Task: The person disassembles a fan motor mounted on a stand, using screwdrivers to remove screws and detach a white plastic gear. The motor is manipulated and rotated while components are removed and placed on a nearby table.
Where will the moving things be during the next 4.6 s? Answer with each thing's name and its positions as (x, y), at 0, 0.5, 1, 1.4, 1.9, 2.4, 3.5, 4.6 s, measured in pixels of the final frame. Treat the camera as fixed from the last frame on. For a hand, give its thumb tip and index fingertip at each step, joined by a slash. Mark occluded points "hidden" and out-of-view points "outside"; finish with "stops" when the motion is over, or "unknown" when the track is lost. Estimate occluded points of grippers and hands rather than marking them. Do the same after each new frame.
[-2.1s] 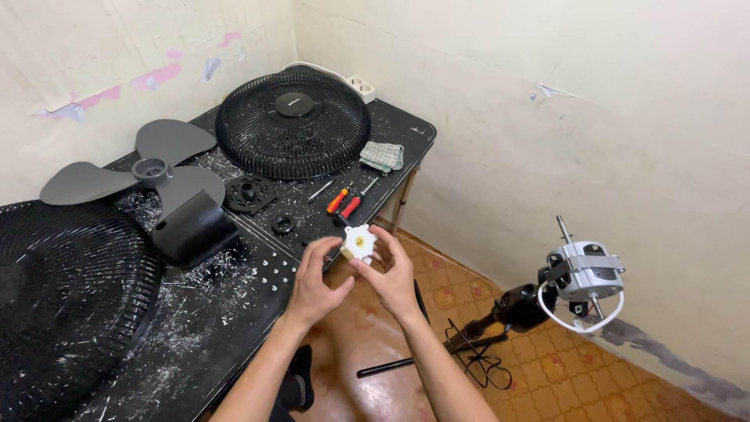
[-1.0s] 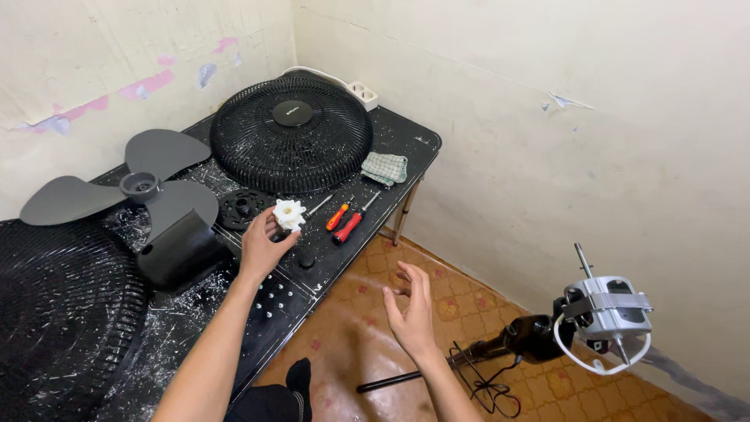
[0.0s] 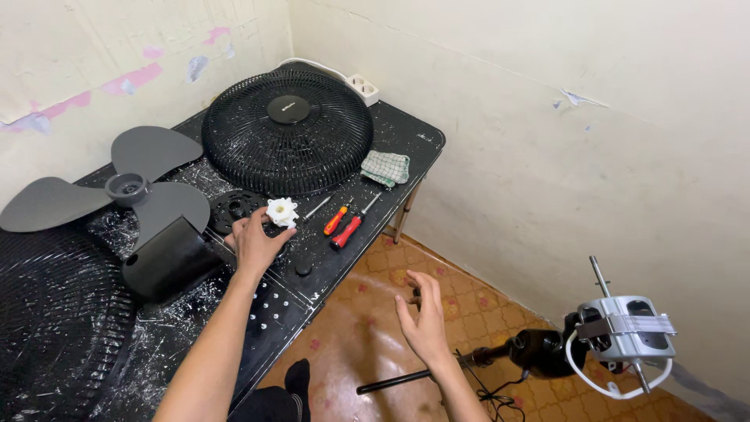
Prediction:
left hand: (294, 233)/(266, 210) (296, 239)/(263, 208) (293, 234)/(269, 212) (286, 225)/(271, 212) (283, 223)/(270, 204) (276, 216)/(259, 195) (540, 311)/(560, 285) (572, 337)/(594, 264)
right hand: (398, 297)/(409, 271) (349, 278)/(350, 262) (345, 278)/(349, 264) (345, 277)/(348, 264) (342, 277)/(347, 263) (349, 283)/(353, 260) (604, 385)/(667, 371) (582, 358)/(643, 333)

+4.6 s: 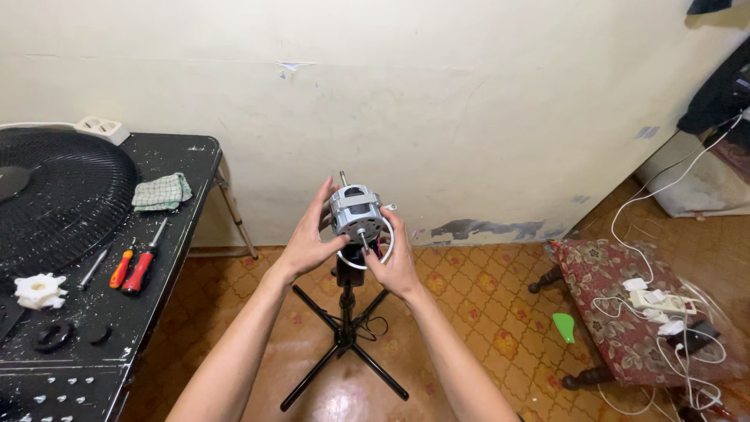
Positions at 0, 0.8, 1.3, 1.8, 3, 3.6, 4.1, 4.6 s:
left hand: (345, 238)/(328, 177) (335, 211)/(341, 189) (334, 204)/(335, 184) (334, 209)/(338, 193) (376, 244)/(338, 215) (340, 258)/(341, 220) (363, 262)/(346, 239) (363, 263)/(337, 229)
right hand: (365, 249)/(384, 208) (367, 219)/(375, 189) (365, 207)/(370, 181) (389, 197)/(374, 188) (400, 205)/(394, 203) (365, 225)/(379, 195) (352, 232)/(371, 194) (362, 225)/(369, 186)

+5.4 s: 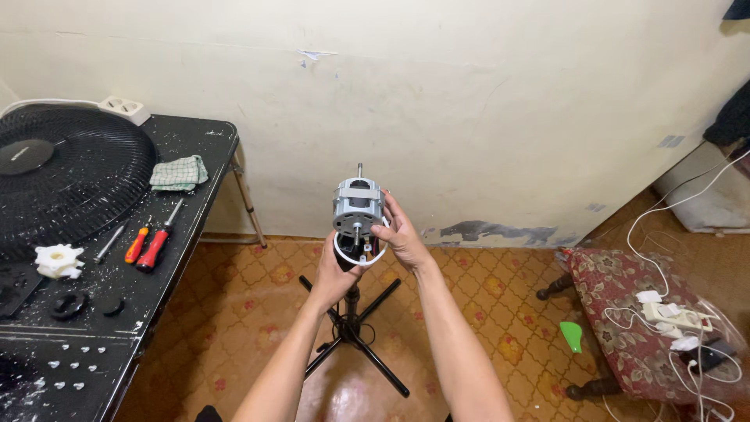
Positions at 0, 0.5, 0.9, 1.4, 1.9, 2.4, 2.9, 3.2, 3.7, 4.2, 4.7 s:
silver fan motor: (357, 205) (360, 207) (359, 206) (355, 204) (357, 204) (358, 202) (363, 202) (363, 203) (368, 207) (368, 207) (380, 208)
large red and black screwdriver: (159, 238) (159, 238) (159, 238) (159, 238) (159, 238) (159, 238) (159, 238) (165, 231) (258, 190) (379, 239) (435, 260)
left hand: (369, 264)/(343, 227) (370, 265)/(340, 227) (345, 273)/(331, 233) (166, 255)/(184, 238) (109, 258)/(119, 244) (122, 252)/(115, 249) (176, 244)/(153, 244) (175, 242)/(153, 246) (265, 203)/(258, 198) (379, 251)/(381, 241) (387, 222)/(375, 165)
right hand: (372, 230)/(378, 188) (374, 230)/(375, 188) (377, 230)/(378, 186) (369, 223)/(377, 184) (371, 227)/(381, 187) (374, 225)/(383, 187) (379, 225)/(388, 188) (379, 227)/(385, 189) (402, 218)/(410, 192) (372, 285)/(391, 237) (431, 272)/(425, 257)

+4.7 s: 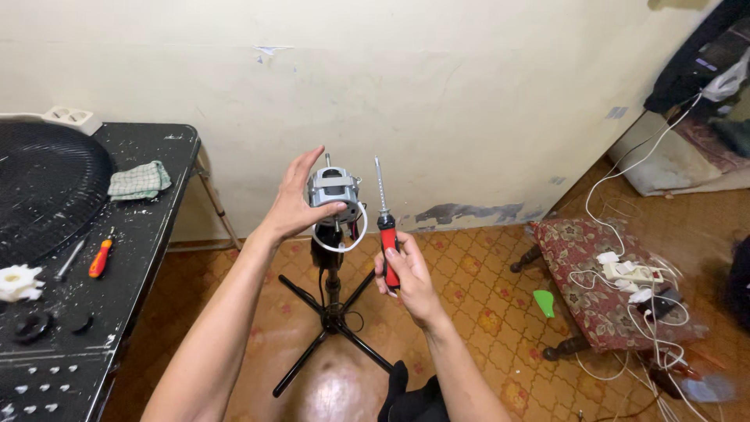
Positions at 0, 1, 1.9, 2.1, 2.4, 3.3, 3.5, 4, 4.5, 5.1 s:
silver fan motor: (333, 193) (341, 168) (344, 177) stops
large red and black screwdriver: (388, 236) (383, 212) (400, 207) (399, 207) (395, 205) (367, 231) (369, 230) (367, 233) (379, 227) (386, 220)
left hand: (342, 207)/(324, 151) (351, 179)/(354, 151) (360, 187)/(357, 157) (359, 186)/(355, 157) (357, 185)/(352, 154) (356, 189)/(341, 152) (356, 191)/(340, 154) (354, 194)/(339, 155) (360, 191)/(341, 156) (360, 192)/(342, 157)
right hand: (390, 250)/(384, 236) (396, 222)/(375, 217) (403, 217)/(392, 211) (398, 219)/(398, 202) (399, 227)/(405, 194) (369, 248)/(369, 221) (371, 247)/(372, 220) (368, 249)/(370, 220) (385, 241)/(381, 216) (386, 237)/(382, 206)

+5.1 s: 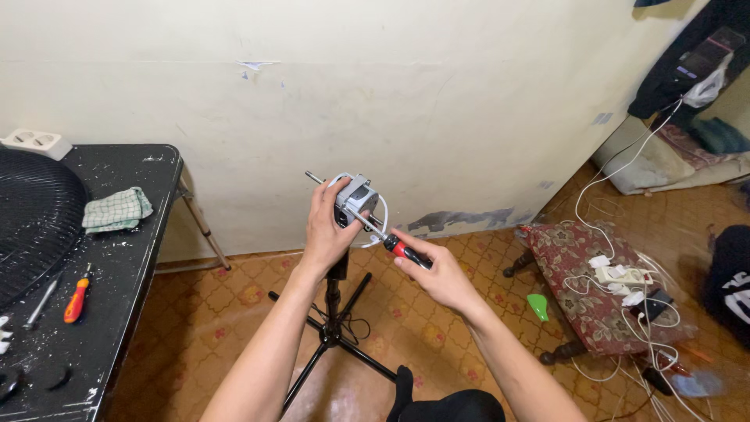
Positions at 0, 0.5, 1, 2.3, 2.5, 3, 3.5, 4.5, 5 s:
silver fan motor: (353, 199) (352, 199) (353, 200) (352, 202) (352, 200) (352, 203) (351, 202) (332, 200) (334, 207)
large red and black screwdriver: (398, 247) (397, 244) (401, 244) (389, 269) (388, 270) (388, 265) (389, 268) (371, 299) (374, 286)
left hand: (367, 215)/(346, 180) (365, 213)/(343, 179) (365, 218)/(343, 181) (340, 232)/(332, 183) (340, 230)/(332, 182) (340, 235)/(334, 185) (339, 234)/(333, 184) (307, 205)/(313, 180) (354, 204)/(355, 192)
right hand: (397, 262)/(391, 229) (398, 253)/(386, 231) (411, 256)/(381, 227) (388, 276)/(378, 256) (392, 271)/(380, 257) (387, 277)/(382, 246) (391, 283)/(393, 250) (381, 297)/(366, 288) (383, 284)/(367, 274)

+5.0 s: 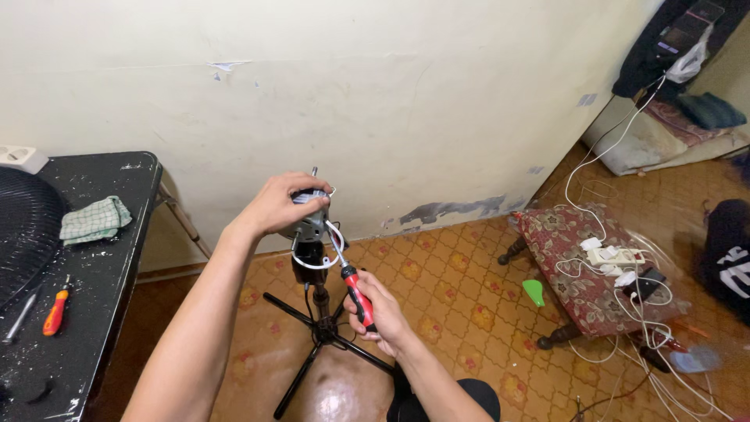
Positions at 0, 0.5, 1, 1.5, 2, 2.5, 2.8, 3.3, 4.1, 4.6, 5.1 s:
silver fan motor: (306, 205) (288, 203) (288, 199) (288, 199) (287, 198) (280, 199) (277, 200) (279, 198) (290, 195) (302, 208) (277, 206)
large red and black screwdriver: (353, 282) (342, 278) (339, 274) (338, 273) (329, 268) (324, 267) (322, 271) (317, 265) (354, 275) (303, 233) (225, 237)
left hand: (326, 201)/(328, 189) (303, 191)/(307, 180) (302, 188)/(306, 178) (303, 187)/(307, 178) (304, 180)/(304, 173) (292, 182)/(295, 180) (289, 183)/(291, 181) (292, 181)/(293, 176) (300, 184)/(279, 171) (286, 235)/(284, 217) (233, 258)/(218, 248)
right hand: (361, 280)/(346, 271) (348, 277)/(335, 264) (346, 272)/(335, 261) (345, 272)/(332, 261) (331, 270)/(325, 256) (323, 272)/(321, 250) (329, 268)/(317, 253) (314, 270)/(315, 245) (353, 278)/(355, 259) (299, 229)/(314, 218) (244, 196)/(257, 192)

